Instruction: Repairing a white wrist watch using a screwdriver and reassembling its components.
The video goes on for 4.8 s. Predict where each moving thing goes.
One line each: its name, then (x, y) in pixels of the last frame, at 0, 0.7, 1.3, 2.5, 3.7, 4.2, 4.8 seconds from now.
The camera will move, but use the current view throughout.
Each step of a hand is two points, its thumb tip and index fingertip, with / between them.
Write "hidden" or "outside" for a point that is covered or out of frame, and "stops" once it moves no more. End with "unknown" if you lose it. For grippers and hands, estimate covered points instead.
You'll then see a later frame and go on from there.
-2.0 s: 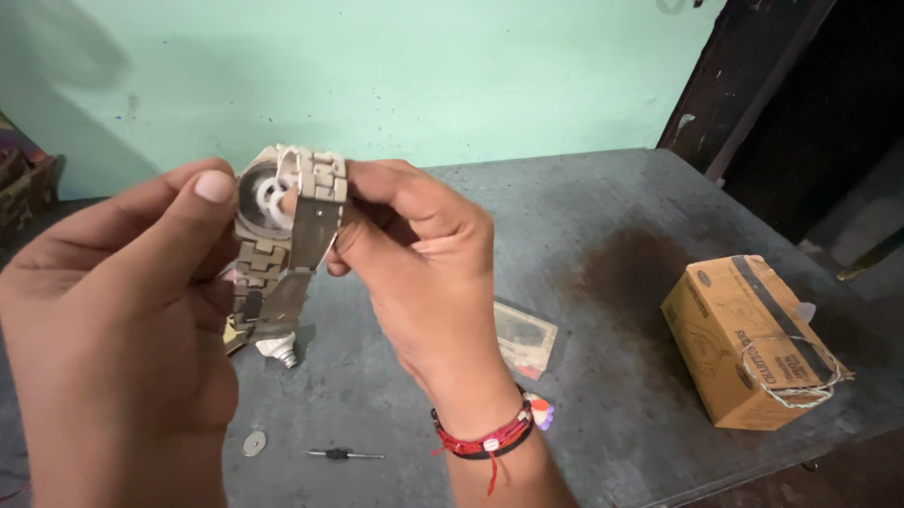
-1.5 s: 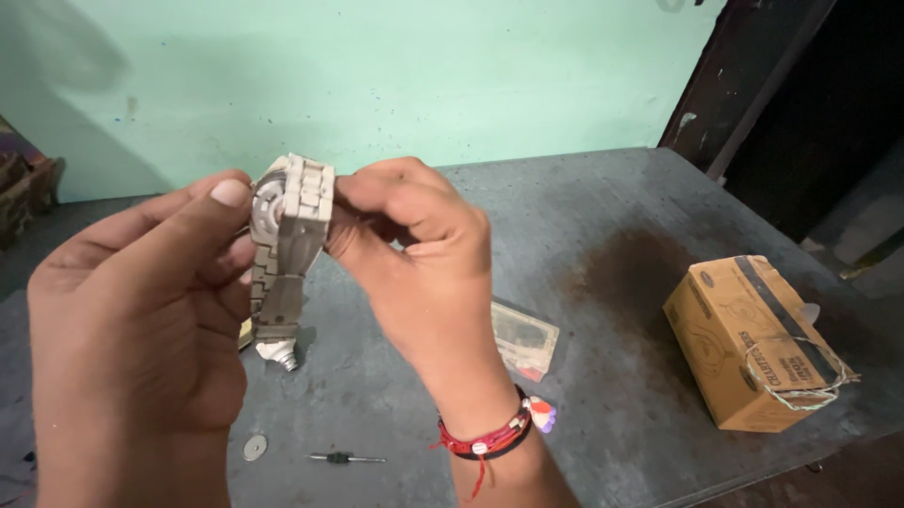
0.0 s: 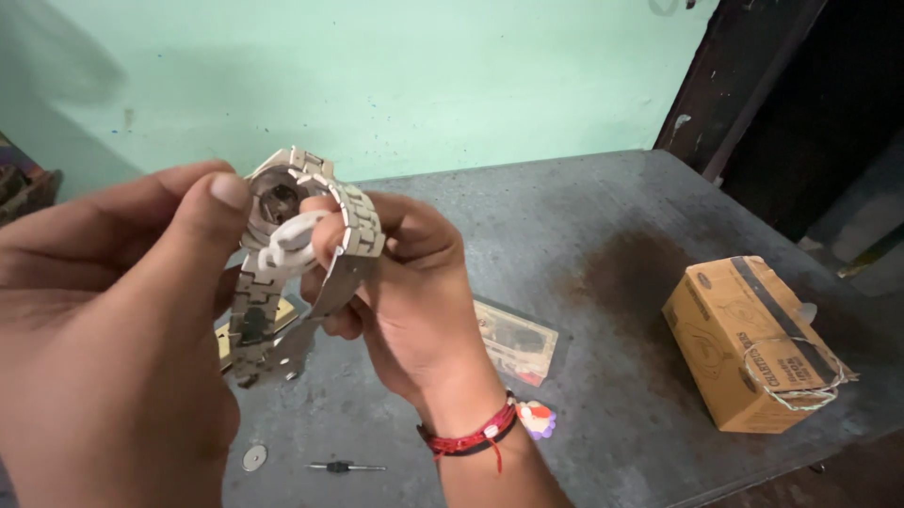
silver-white metal wrist watch: (297, 237) (284, 237) (271, 229) (304, 233) (240, 233) (264, 243) (242, 277)
white plastic watch spacer ring: (292, 241) (248, 212) (253, 202) (304, 191) (230, 193) (229, 313) (228, 442)
left hand: (226, 178)/(219, 174) (202, 181)/(216, 176) (200, 165)/(214, 168) (213, 191)/(233, 183) (165, 174)/(167, 168) (219, 193)/(219, 194) (175, 231)/(181, 235)
right hand: (328, 236)/(316, 214) (314, 247)/(324, 220) (304, 242)/(308, 214) (365, 198)/(363, 193) (269, 230)/(288, 189) (285, 260)/(311, 239) (288, 253)/(266, 241)

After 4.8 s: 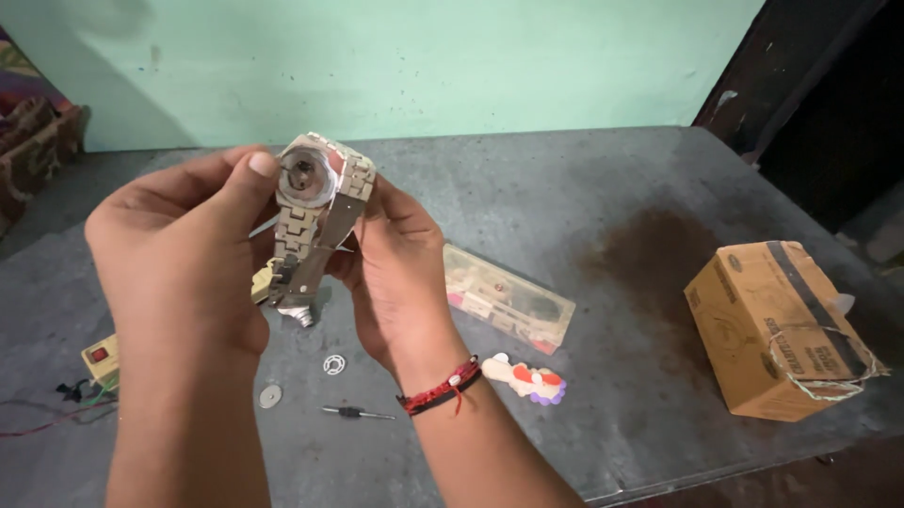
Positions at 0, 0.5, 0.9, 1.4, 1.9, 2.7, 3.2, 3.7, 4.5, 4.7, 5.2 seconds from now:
silver-white metal wrist watch: (314, 200) (243, 253) (215, 306) (199, 375) (220, 417) (254, 367) (268, 264) (275, 225) (324, 232) (314, 231) (315, 211)
white plastic watch spacer ring: (333, 364) (333, 364) (333, 364) (333, 364) (333, 364) (322, 294) (319, 263) (346, 248) (331, 223) (318, 231) (313, 201)
left hand: (259, 148)/(262, 155) (206, 217)/(211, 220) (186, 284)/(191, 284) (176, 361)/(174, 363) (199, 412)/(196, 411) (244, 370)/(242, 366) (254, 268)/(257, 258) (243, 221)/(248, 211) (288, 203)/(286, 202) (286, 203)/(287, 198) (281, 180)/(290, 185)
right hand: (355, 181)/(332, 170) (320, 212)/(264, 223) (248, 295)/(229, 280) (232, 369)/(226, 362) (243, 432)/(229, 412) (281, 342)/(284, 324) (296, 257)/(283, 237) (344, 236)/(332, 217) (339, 234)/(337, 209) (330, 231)/(328, 215) (333, 199)/(319, 176)

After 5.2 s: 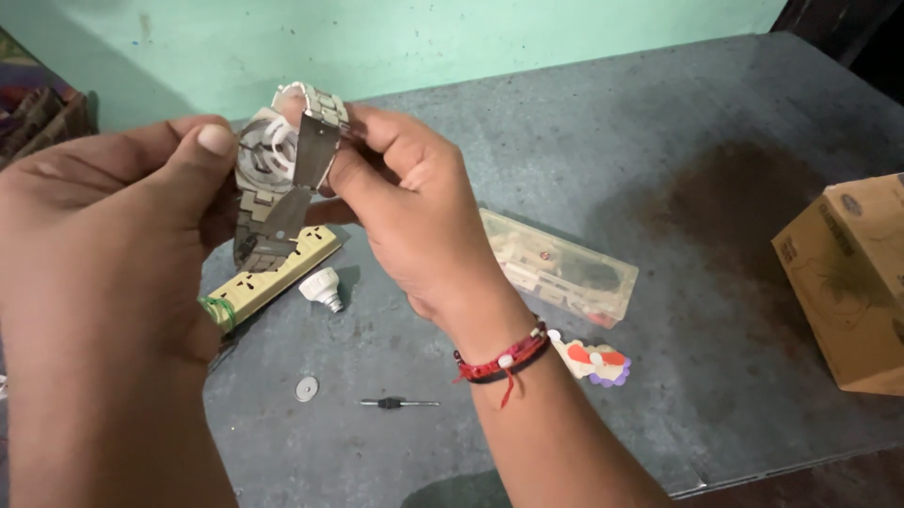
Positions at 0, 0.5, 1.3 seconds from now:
silver-white metal wrist watch: (287, 167) (309, 147) (325, 138)
white plastic watch spacer ring: (275, 150) (287, 138) (303, 121)
left hand: (213, 115)/(238, 125) (243, 110)/(261, 119) (254, 102)/(272, 108)
right hand: (314, 145)/(289, 110) (343, 155)/(316, 114) (343, 141)/(330, 110)

